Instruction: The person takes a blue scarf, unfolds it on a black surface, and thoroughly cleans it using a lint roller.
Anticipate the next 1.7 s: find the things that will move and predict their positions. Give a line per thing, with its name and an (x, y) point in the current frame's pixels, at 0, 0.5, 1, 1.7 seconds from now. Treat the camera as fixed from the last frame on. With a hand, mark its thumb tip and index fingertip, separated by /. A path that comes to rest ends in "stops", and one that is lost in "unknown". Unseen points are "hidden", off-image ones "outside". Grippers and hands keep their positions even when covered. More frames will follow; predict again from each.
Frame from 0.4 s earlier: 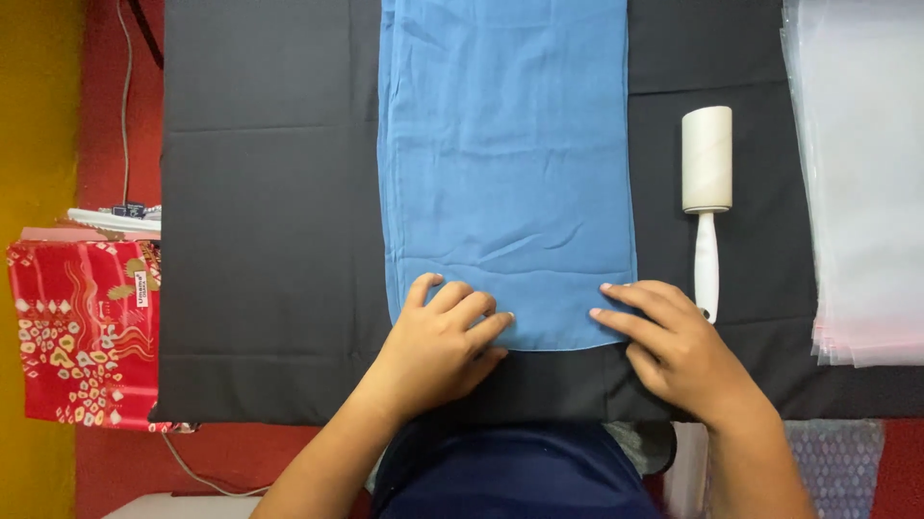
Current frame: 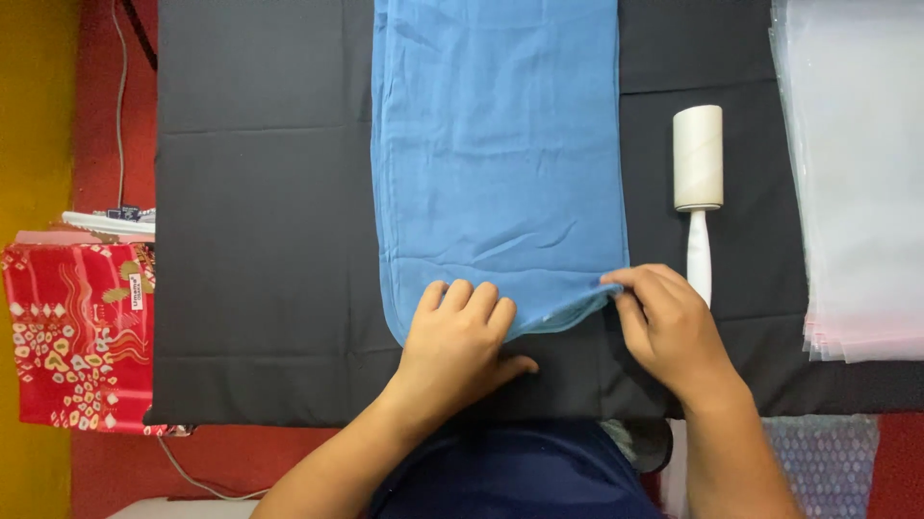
blue scarf: (498, 166) (499, 150) (492, 131) (490, 114)
left hand: (517, 366)/(497, 322) (455, 308)/(476, 285) (385, 217)/(383, 186) (402, 159)/(381, 101)
right hand: (620, 288)/(605, 285) (639, 272)/(621, 272) (634, 197)/(627, 153) (592, 151)/(603, 84)

